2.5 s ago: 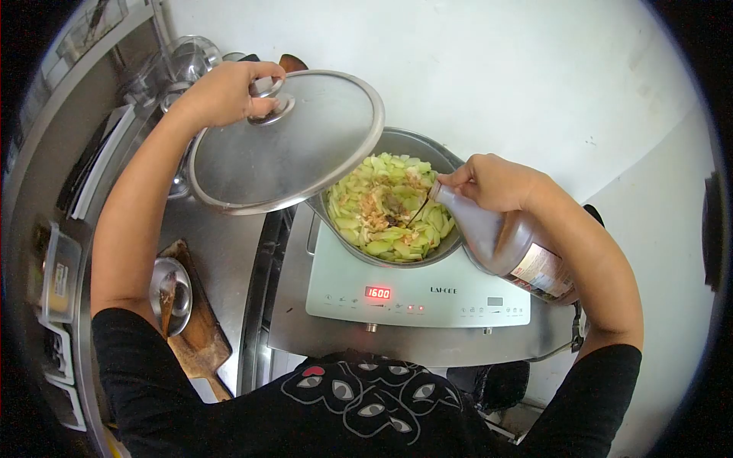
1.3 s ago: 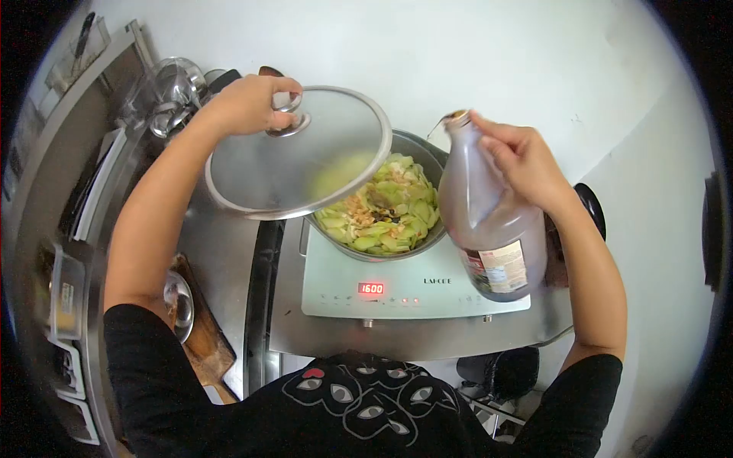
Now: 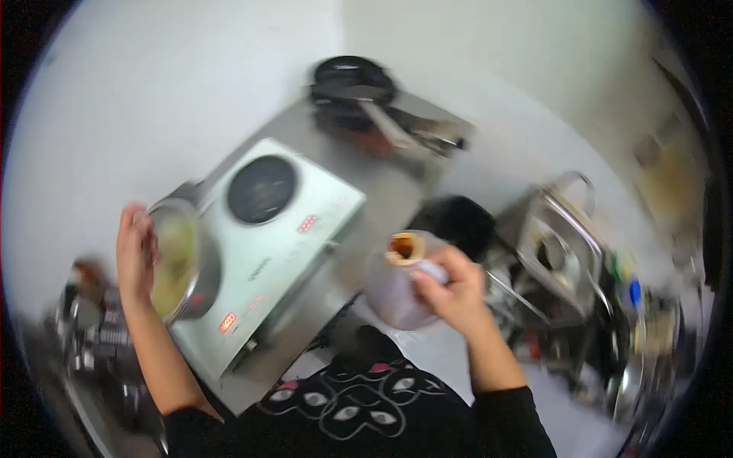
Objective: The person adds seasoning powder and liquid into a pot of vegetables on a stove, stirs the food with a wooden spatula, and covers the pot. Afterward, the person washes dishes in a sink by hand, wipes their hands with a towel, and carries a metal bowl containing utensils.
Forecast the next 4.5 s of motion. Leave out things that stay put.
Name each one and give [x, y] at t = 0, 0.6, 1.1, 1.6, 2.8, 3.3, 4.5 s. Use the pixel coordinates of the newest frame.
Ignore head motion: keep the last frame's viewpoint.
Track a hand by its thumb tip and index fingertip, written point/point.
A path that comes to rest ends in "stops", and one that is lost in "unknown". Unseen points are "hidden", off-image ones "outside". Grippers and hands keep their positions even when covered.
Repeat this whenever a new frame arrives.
large plastic sauce jug: [405, 286] outside outside outside hidden hidden hidden
left hand: [148, 220]/[145, 207] [535, 438]/[575, 409] outside outside unknown
right hand: [413, 276]/[423, 270] [528, 436]/[535, 426] outside outside unknown

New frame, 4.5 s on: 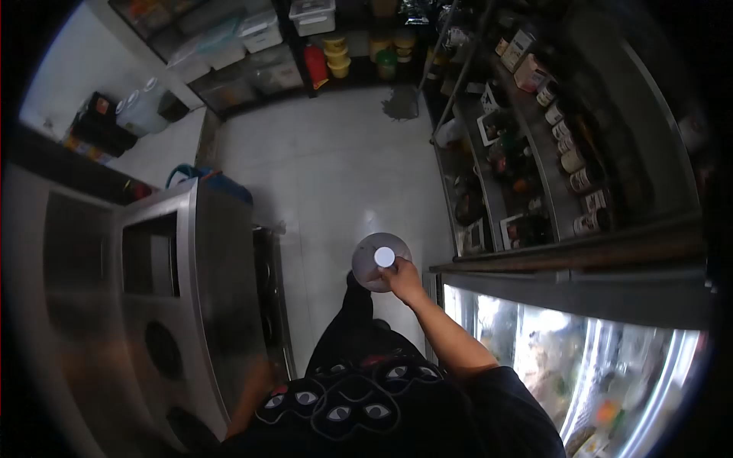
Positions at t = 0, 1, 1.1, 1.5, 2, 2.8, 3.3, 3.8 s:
large plastic sauce jug: [381, 261] [452, 149] [455, 144] [450, 141] hidden hidden hidden hidden
left hand: [280, 373]/[275, 366] [286, 288]/[287, 292] [286, 277]/[289, 279] [312, 291]/[311, 298] [379, 374]/[378, 376] [420, 454]/[424, 452] [439, 417]/[443, 411] outside
right hand: [381, 270]/[387, 264] [457, 158]/[459, 159] [463, 158]/[462, 153] [436, 163]/[433, 165] [354, 223]/[352, 221] [215, 445]/[215, 441] outside outside

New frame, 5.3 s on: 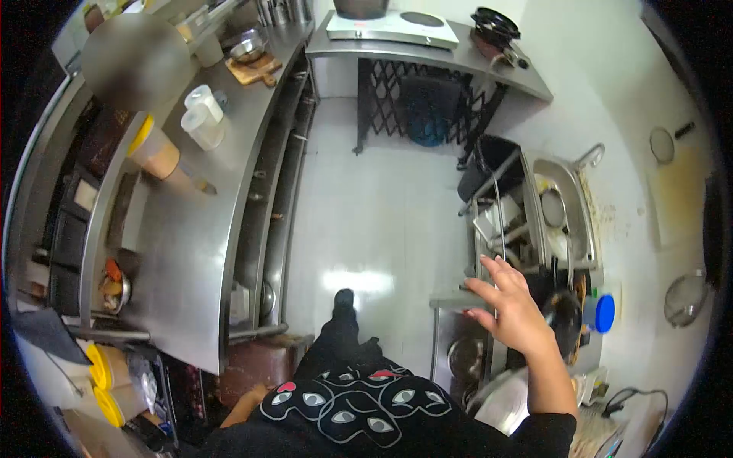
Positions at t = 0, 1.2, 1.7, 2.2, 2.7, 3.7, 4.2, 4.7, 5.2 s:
glass pot lid: hidden outside outside outside outside outside outside outside [265, 51]
wooden spatula: hidden [246, 49] [292, 6] outside outside outside outside outside outside
wooden cutting board: [252, 66] [252, 66] [252, 66] [252, 66] [257, 63] [222, 80] stops
small steel bowl: [247, 47] [247, 47] [247, 47] [247, 47] [247, 51] [210, 61] stops
left hand: [278, 387]/[278, 390] [233, 57]/[240, 63] [278, 23]/[281, 30] [357, 16]/[359, 16] [269, 73]/[257, 75] outside outside outside [261, 47]/[256, 46]
right hand: [482, 313]/[477, 282] [388, 41]/[383, 35] [357, 32]/[354, 30] [404, 5]/[404, 6] outside outside outside outside outside

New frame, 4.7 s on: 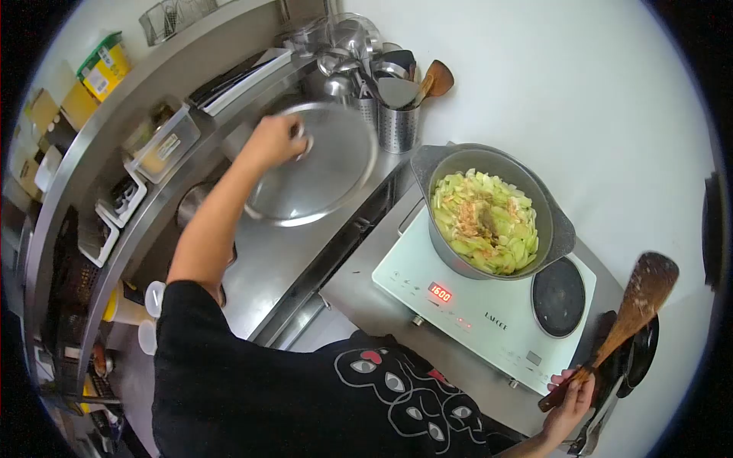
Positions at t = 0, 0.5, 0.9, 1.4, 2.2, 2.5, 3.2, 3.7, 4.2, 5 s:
glass pot lid: [307, 163] [283, 222] [280, 216] stops
wooden spatula: [613, 338] [563, 231] [563, 210] [547, 210] [536, 187] [536, 195] [577, 239] [553, 238] [539, 260] [517, 183]
left hand: [305, 141]/[297, 131] [278, 212]/[274, 201] [375, 161]/[373, 156] [412, 160]/[410, 159] [411, 166]/[406, 165] [409, 166]/[406, 163] [412, 162]/[408, 154] [413, 162]/[411, 156] [414, 159]/[411, 154] [416, 171]/[408, 154]
right hand: [577, 377]/[579, 368] [596, 285]/[597, 269] [563, 226]/[562, 223] [558, 218]/[559, 223] [546, 190]/[546, 186] [550, 201]/[545, 195] [613, 253]/[599, 242] [580, 252]/[569, 248] [564, 275]/[549, 258] [539, 199]/[534, 192]

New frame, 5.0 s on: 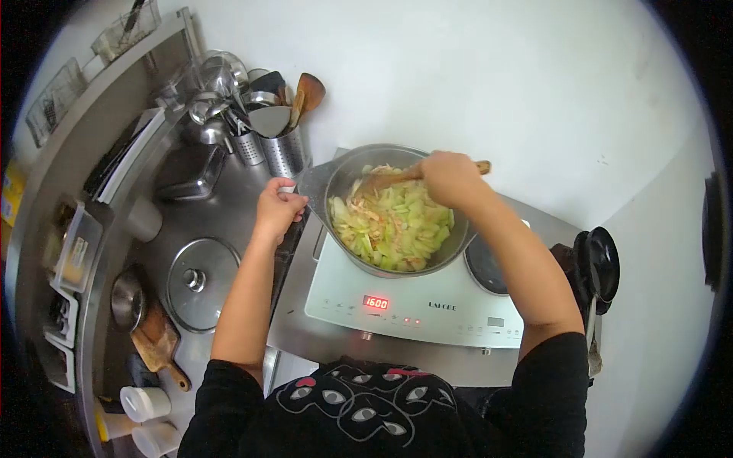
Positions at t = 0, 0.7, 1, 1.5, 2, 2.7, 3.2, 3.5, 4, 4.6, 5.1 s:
wooden spatula: [412, 175] [396, 169] [426, 212] [405, 159] [434, 189] [455, 224] [492, 223] [442, 237] [471, 203] [458, 172] [443, 191]
right hand: [439, 184]/[433, 178] [425, 170]/[406, 170] [461, 214]/[449, 214] [428, 157]/[432, 154] [470, 180]/[452, 184] [487, 226]/[468, 219] [518, 217]/[520, 222] [471, 241]/[454, 231] [510, 208]/[490, 201] [489, 181]/[468, 172] [485, 189]/[457, 182]

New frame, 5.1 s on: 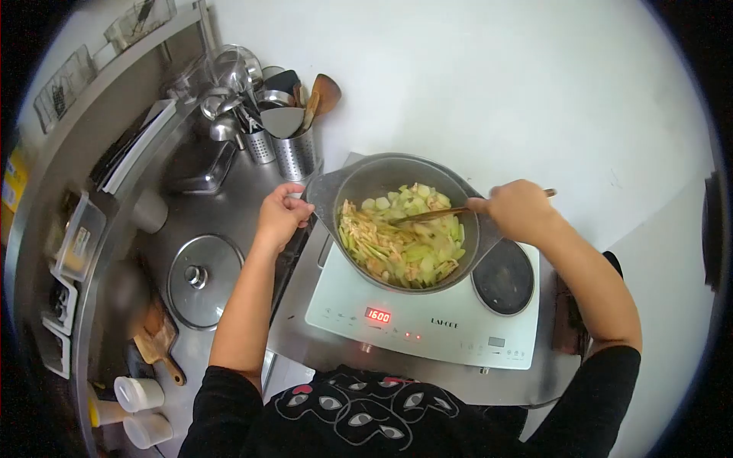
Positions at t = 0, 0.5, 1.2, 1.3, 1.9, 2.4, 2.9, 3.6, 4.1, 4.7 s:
wooden spatula: [456, 211] [442, 180] [474, 230] [485, 241] [467, 220] [462, 252] [505, 251] [476, 240] [463, 217] [471, 220]
right hand: [500, 211]/[472, 202] [456, 185]/[449, 179] [517, 235]/[494, 224] [530, 247]/[507, 238] [502, 228]/[481, 218] [487, 260]/[466, 253] [525, 257]/[527, 258] [509, 246]/[484, 238] [482, 225]/[471, 211] [485, 227]/[486, 229]

